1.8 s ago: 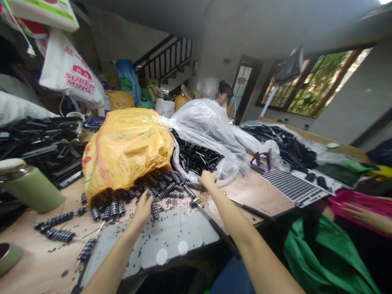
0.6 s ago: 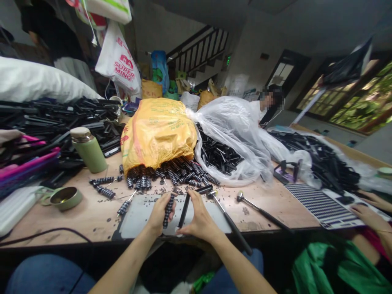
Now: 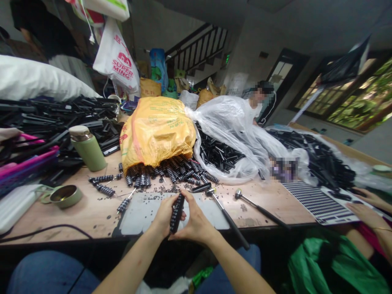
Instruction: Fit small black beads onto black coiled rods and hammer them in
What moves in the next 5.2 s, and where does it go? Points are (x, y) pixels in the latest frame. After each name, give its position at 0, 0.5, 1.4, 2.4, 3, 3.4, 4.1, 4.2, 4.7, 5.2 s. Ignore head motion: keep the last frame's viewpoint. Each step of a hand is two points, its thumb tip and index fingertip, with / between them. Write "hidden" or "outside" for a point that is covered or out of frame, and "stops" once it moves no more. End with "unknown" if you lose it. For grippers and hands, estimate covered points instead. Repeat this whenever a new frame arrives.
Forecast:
black-handled mallet with yellow and black tips: (228, 217) (228, 217) (219, 222) (194, 235) (231, 208) (236, 215) stops
black and silver ribbed rod: (174, 214) (181, 216) (185, 211) (185, 215) hidden hidden hidden hidden hidden hidden
black plastic casing strip: (179, 212) (184, 216) (188, 209) (185, 213) hidden hidden hidden hidden hidden hidden
black and silver ribbed rod: hidden hidden hidden hidden hidden (172, 189) (173, 210) (174, 213) (178, 219) (181, 219)
black plastic casing strip: (202, 188) (202, 188) (202, 188) (202, 188) (202, 188) (202, 186) (190, 209) (184, 215) (182, 216) (186, 217)
left hand: (180, 194)/(181, 200) (187, 204)/(190, 201) (183, 218)/(192, 209) (195, 226)/(195, 209) (171, 177)/(174, 178) (182, 186)/(180, 188) (177, 196)/(180, 194) (179, 196)/(183, 196) (183, 198)/(187, 202) (187, 200)/(192, 206)
right hand: (173, 238)/(183, 191) (177, 233)/(185, 197) (222, 227)/(219, 238) (201, 237)/(200, 248) (227, 201)/(227, 200) (198, 189)/(196, 190) (182, 225)/(193, 189) (179, 237)/(187, 191) (178, 241)/(184, 195) (180, 241)/(187, 197)

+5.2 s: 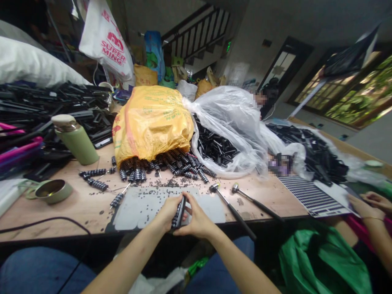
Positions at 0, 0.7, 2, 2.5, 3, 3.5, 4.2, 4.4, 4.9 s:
black-handled mallet with yellow and black tips: (233, 211) (233, 211) (215, 220) (195, 223) (217, 203) (220, 208) (223, 212) stops
black and silver ribbed rod: (177, 214) (180, 211) (184, 205) (185, 207) hidden hidden hidden hidden hidden
black plastic casing strip: (181, 212) (182, 210) (187, 203) (186, 205) hidden hidden hidden hidden hidden
thin metal rod for black beads: hidden hidden hidden hidden hidden hidden hidden (145, 208) (152, 196)
left hand: (183, 195)/(188, 201) (185, 193)/(190, 200) (184, 212)/(191, 202) (193, 219)/(196, 204) (164, 179)/(164, 182) (160, 179)/(159, 185) (132, 205)/(135, 211) (145, 207)/(146, 210) (150, 197)/(151, 200)
right hand: (176, 236)/(183, 192) (176, 230)/(185, 191) (214, 216)/(215, 230) (192, 220)/(191, 231) (216, 198)/(217, 203) (200, 195)/(200, 196) (159, 180)/(157, 179) (155, 176)/(152, 177) (162, 188)/(163, 183)

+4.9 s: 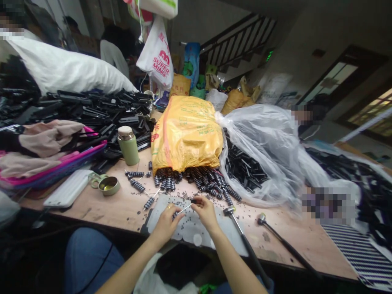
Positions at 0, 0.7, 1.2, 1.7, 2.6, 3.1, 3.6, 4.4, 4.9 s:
thin metal rod for black beads: (183, 210) (174, 203) (160, 199) (175, 218) (164, 207) (166, 213) (170, 214) (158, 215) (160, 214)
left hand: (183, 212)/(182, 214) (175, 206)/(176, 198) (162, 201)/(162, 208) (180, 219)/(182, 218) (171, 204)/(170, 207) (173, 208)/(173, 214) (178, 212)/(179, 214) (166, 212)/(166, 213) (167, 212)/(169, 210)
right hand: (192, 203)/(193, 198) (181, 202)/(177, 196) (179, 188)/(177, 186) (182, 209)/(183, 204) (193, 186)/(188, 184) (192, 187)/(190, 186) (193, 199)/(191, 196) (182, 188)/(181, 184) (176, 198)/(175, 194)

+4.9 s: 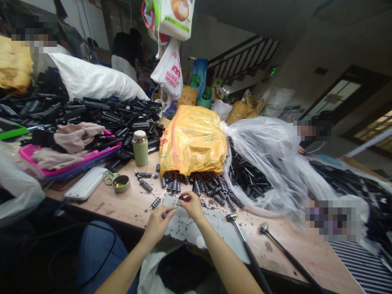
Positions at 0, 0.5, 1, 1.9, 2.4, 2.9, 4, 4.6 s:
thin metal rod for black beads: (167, 212) (169, 212) (157, 208) (172, 212) (163, 210) hidden (188, 214) (188, 211)
left hand: (174, 211)/(175, 209) (174, 212)/(176, 210) (163, 207)/(163, 210) (176, 210)/(177, 203) (170, 206)/(170, 206) unknown
right hand: (181, 199)/(181, 195) (178, 207)/(175, 203) (173, 188)/(174, 189) (180, 208)/(177, 205) (174, 174)/(176, 172) (191, 218)/(189, 215) (195, 214)/(192, 208) (230, 187)/(229, 187)

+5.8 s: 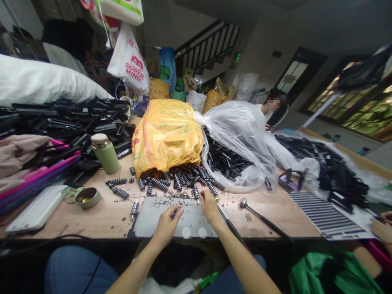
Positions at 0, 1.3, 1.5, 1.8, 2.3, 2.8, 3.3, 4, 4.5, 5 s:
thin metal rod for black beads: (175, 213) (169, 210) (167, 209) (170, 211) (178, 208) (180, 212) (169, 206) (177, 207) stops
left hand: (182, 209)/(183, 206) (173, 207)/(173, 203) (171, 208)/(171, 203) (173, 209)/(173, 205) (183, 207)/(184, 201) (184, 212)/(186, 204) (174, 203)/(175, 199) (181, 206)/(182, 199) (182, 204)/(183, 195) unknown
right hand: (199, 196)/(198, 195) (179, 182)/(181, 178) (176, 183)/(178, 178) (199, 178)/(197, 181) (188, 200)/(185, 196) (187, 209)/(182, 204) (182, 194)/(181, 194) (184, 204)/(181, 200) (188, 205)/(182, 200) (189, 186)/(187, 184)

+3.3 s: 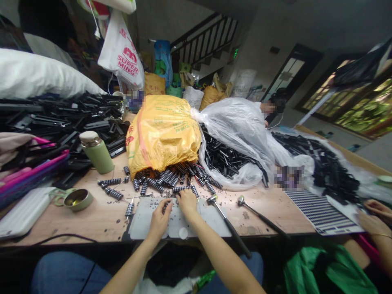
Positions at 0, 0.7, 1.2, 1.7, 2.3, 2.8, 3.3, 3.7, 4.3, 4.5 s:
black-handled mallet with yellow and black tips: (229, 226) (229, 226) (229, 226) (229, 226) (229, 226) (229, 226) (229, 226) (229, 222) (214, 226) (212, 225)
thin metal rod for black beads: (166, 207) (175, 208) (176, 206) (175, 208) (173, 211) (178, 215) (184, 213) (190, 213) (187, 214) (185, 216)
black plastic casing strip: hidden hidden hidden (186, 182) (185, 207) (182, 212) (187, 213) (192, 212) (189, 213) (185, 215)
left hand: (171, 204)/(172, 200) (178, 208)/(180, 200) (179, 205)/(180, 196) unknown
right hand: (180, 195)/(178, 195) (182, 206)/(179, 201) (186, 206)/(179, 201) (187, 186)/(184, 184) (181, 230)/(186, 188) (179, 235)/(186, 192) (182, 228)/(190, 197) (219, 218)/(222, 212) (214, 224)/(212, 235) (208, 225)/(204, 236)

